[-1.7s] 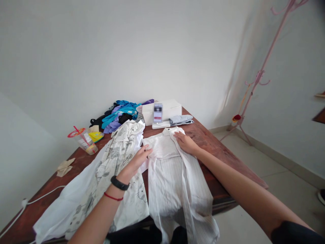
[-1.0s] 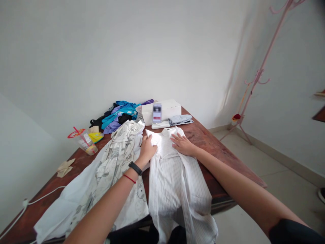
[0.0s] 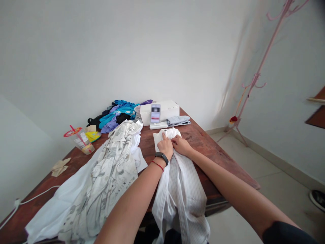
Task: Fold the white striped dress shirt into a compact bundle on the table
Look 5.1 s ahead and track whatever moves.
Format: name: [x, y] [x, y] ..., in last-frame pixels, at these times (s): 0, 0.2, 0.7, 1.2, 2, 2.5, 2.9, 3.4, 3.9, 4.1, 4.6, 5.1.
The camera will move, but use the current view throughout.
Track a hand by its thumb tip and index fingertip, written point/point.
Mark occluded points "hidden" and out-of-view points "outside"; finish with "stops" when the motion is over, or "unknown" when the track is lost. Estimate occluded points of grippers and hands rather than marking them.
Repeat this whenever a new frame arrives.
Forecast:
white striped dress shirt: [180, 183] [179, 182] [179, 184] [180, 183] [178, 178] [183, 177] [186, 169] [183, 172] [188, 174] [187, 174] [195, 182] [199, 190]
left hand: [167, 142]/[167, 138] [170, 144]/[168, 136] [172, 157]/[168, 144] [168, 173]/[166, 161] [205, 240]/[210, 225] [200, 229]/[200, 189] [230, 210]/[220, 184] [193, 207]/[206, 198] [201, 206]/[207, 191] [204, 217]/[209, 192] [209, 237]/[209, 222] outside
right hand: [172, 143]/[169, 143] [173, 142]/[170, 143] [170, 142]/[171, 143] [169, 141]/[171, 143] [171, 140]/[170, 138] [168, 139]/[166, 139] [157, 141]/[159, 140] [185, 153]/[183, 152] [217, 194]/[218, 187] [221, 200]/[222, 193] [232, 205]/[237, 203] [235, 210]/[229, 208]

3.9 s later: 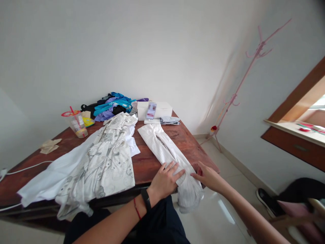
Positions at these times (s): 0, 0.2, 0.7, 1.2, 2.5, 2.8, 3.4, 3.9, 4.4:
white striped dress shirt: [173, 159] [173, 159] [178, 163] [180, 168] [169, 152] [166, 151] [169, 152] stops
left hand: [180, 181]/[185, 171] [181, 189]/[187, 172] [183, 194]/[184, 187] [196, 209]/[194, 201] [158, 148]/[164, 150] unknown
right hand: [192, 174]/[193, 171] [194, 178]/[195, 175] [200, 177]/[204, 178] [201, 178]/[198, 180] [182, 144]/[179, 147] [172, 143]/[174, 148] [178, 147]/[176, 145] [182, 144]/[181, 148] [176, 144]/[177, 145]

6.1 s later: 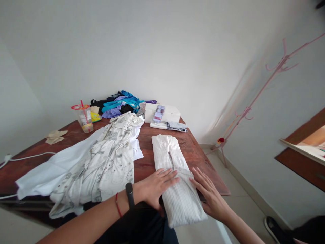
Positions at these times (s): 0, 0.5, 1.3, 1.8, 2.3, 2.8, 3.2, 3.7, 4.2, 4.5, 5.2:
white striped dress shirt: [176, 176] [175, 168] [176, 167] [168, 160] [169, 157] [166, 171] [171, 186] [173, 186] [172, 186] [173, 186] [174, 195]
left hand: [163, 210]/[181, 178] [166, 185]/[170, 177] [164, 178]/[166, 168] [162, 160]/[158, 145] [165, 152]/[161, 142] [158, 151]/[161, 146] [173, 170]/[171, 156] [171, 161]/[176, 153] [177, 171]/[179, 160] [176, 171]/[177, 160] [155, 233]/[171, 206]
right hand: [196, 196]/[187, 179] [190, 182]/[186, 181] [192, 169]/[193, 178] [178, 150]/[177, 157] [179, 150]/[177, 154] [188, 173]/[179, 172] [177, 174]/[174, 173] [177, 168]/[172, 168] [186, 212]/[187, 217] [177, 218]/[174, 202] [180, 227]/[164, 215]

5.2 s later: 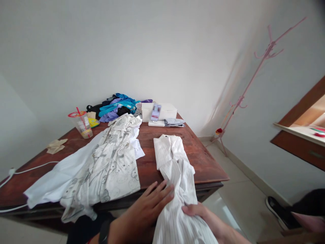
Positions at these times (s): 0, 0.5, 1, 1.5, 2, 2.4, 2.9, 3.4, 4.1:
white striped dress shirt: [177, 186] [189, 191] [181, 166] [177, 171] [179, 172] [176, 158] [173, 156] stops
left hand: [162, 222]/[175, 196] outside/[206, 220] [172, 158]/[183, 164] [169, 168]/[178, 175] [165, 163]/[174, 171] [178, 188]/[176, 161] [165, 152]/[163, 163] [176, 157]/[177, 146] [175, 159]/[173, 150]
right hand: [184, 212]/[170, 205] outside [193, 164]/[194, 150] [195, 178]/[182, 167] [191, 188]/[183, 177] [188, 159]/[190, 168] [186, 148]/[187, 157] [187, 151]/[188, 157] [173, 150]/[171, 143]

